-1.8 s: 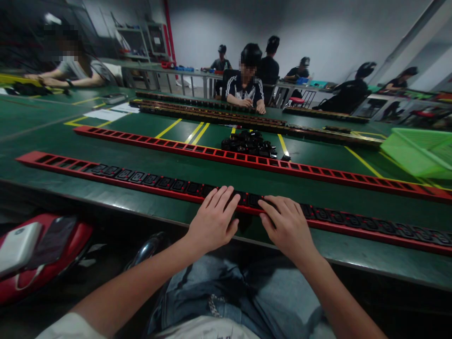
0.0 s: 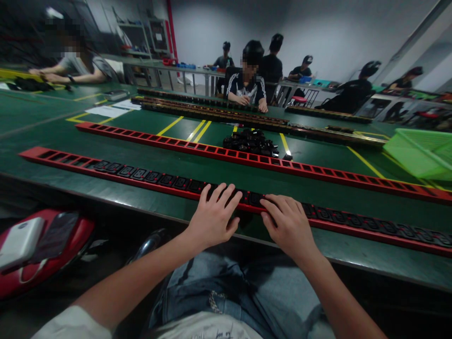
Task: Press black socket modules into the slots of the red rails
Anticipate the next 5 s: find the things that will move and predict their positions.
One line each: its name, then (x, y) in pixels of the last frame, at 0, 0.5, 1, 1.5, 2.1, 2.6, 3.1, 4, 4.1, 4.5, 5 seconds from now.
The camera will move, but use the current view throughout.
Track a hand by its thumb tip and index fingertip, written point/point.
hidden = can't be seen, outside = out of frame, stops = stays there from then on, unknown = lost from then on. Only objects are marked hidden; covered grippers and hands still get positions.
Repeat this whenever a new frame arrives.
right hand: (265, 210)/(260, 202) (265, 210)/(260, 202) (267, 210)/(260, 202) (266, 210)/(261, 203) (265, 211)/(261, 203) (265, 210)/(262, 204) (267, 210)/(263, 203) (273, 207)/(272, 210) (273, 207)/(272, 211) (273, 208)/(272, 209) (269, 209)/(266, 201)

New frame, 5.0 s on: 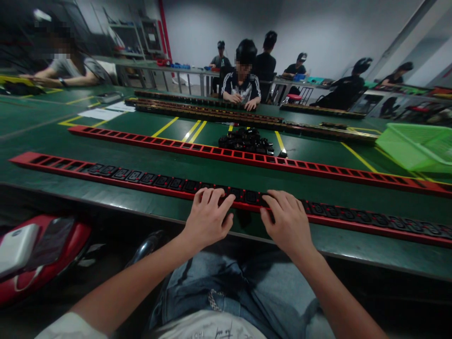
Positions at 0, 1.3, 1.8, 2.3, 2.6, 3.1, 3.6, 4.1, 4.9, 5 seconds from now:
long red rail filled with black socket modules: (258, 202) (281, 192) (279, 182) (273, 182) (276, 183) (282, 184) stops
right hand: (264, 207)/(261, 199) (333, 208)/(328, 193) (301, 186)/(300, 178) (247, 176)/(249, 170) stops

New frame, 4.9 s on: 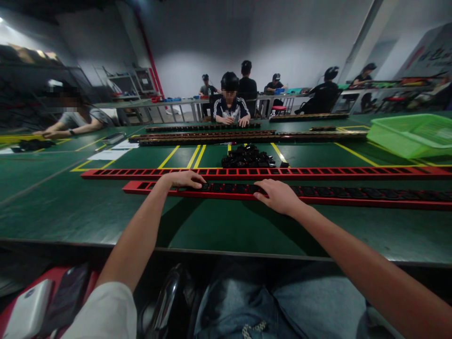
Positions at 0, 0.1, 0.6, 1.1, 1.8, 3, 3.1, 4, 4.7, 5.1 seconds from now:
left hand: (201, 187)/(206, 185) (202, 187)/(205, 186) (211, 186)/(210, 187) (213, 186)/(211, 188) (224, 186)/(221, 189) (233, 191)/(234, 189) (233, 191)/(234, 188) (232, 190)/(232, 192) (233, 191)/(232, 192) (237, 198)/(245, 192)

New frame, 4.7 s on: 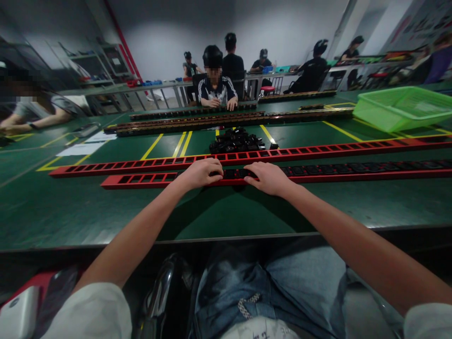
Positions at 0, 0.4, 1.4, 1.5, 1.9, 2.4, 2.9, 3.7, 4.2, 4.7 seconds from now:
long red rail filled with black socket modules: (284, 174) (284, 175) (287, 175) (289, 175) (297, 174) (302, 175) (304, 174) (303, 175) (291, 177) (291, 174)
left hand: (222, 176)/(222, 178) (227, 183)/(235, 176) (231, 186)/(242, 176) (233, 186)/(243, 176) (252, 169)/(249, 172) (258, 175)/(253, 173) (259, 183)/(254, 173) (258, 183)/(254, 172) (261, 180)/(253, 170) (256, 182)/(247, 171)
right hand: (244, 178)/(243, 169) (244, 178)/(243, 169) (247, 173)/(244, 169) (247, 172)/(244, 169) (257, 170)/(255, 172) (259, 168)/(261, 173) (260, 167)/(261, 173) (259, 168)/(260, 172) (259, 167)/(260, 169) (256, 170)/(253, 168)

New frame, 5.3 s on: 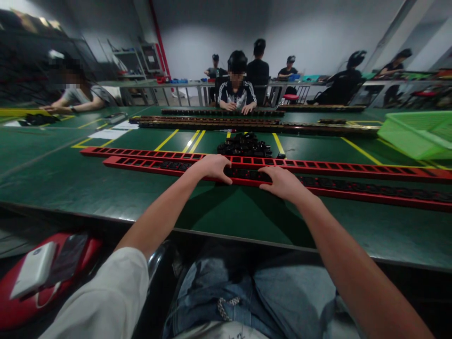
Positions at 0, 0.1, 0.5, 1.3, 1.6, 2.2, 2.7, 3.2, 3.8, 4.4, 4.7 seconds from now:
left hand: (231, 182)/(227, 171) (232, 181)/(229, 172) (240, 170)/(240, 172) (238, 170)/(241, 171) (242, 172)/(242, 172) (242, 173)/(241, 171) (242, 171)/(241, 173) (249, 173)/(251, 171) stops

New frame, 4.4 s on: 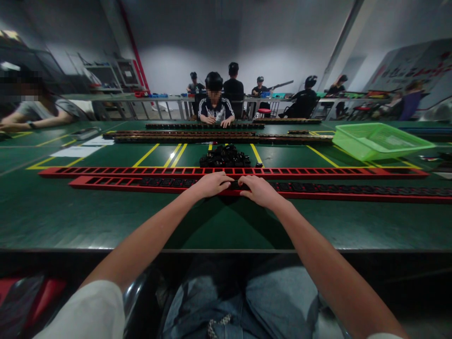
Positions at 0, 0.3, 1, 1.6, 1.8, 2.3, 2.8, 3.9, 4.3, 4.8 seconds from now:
long red rail filled with black socket modules: (267, 188) (267, 189) (269, 189) (267, 189) (258, 190) (257, 190) (257, 190) (253, 190) (252, 190) (237, 187)
left hand: (230, 184)/(234, 181) (231, 184)/(234, 182) (231, 193)/(235, 181) (226, 194)/(228, 181) (219, 194)/(221, 183) (228, 190)/(230, 184) (231, 189)/(233, 184) (236, 196)/(236, 184) (238, 196)/(233, 186) (223, 194)/(218, 183)
right hand: (241, 193)/(239, 186) (241, 192)/(238, 186) (243, 194)/(239, 183) (249, 195)/(252, 184) (241, 196)/(243, 184) (239, 188)/(238, 188) (241, 190)/(239, 189) (241, 190)/(238, 189) (241, 190)/(238, 186) (242, 189)/(240, 185)

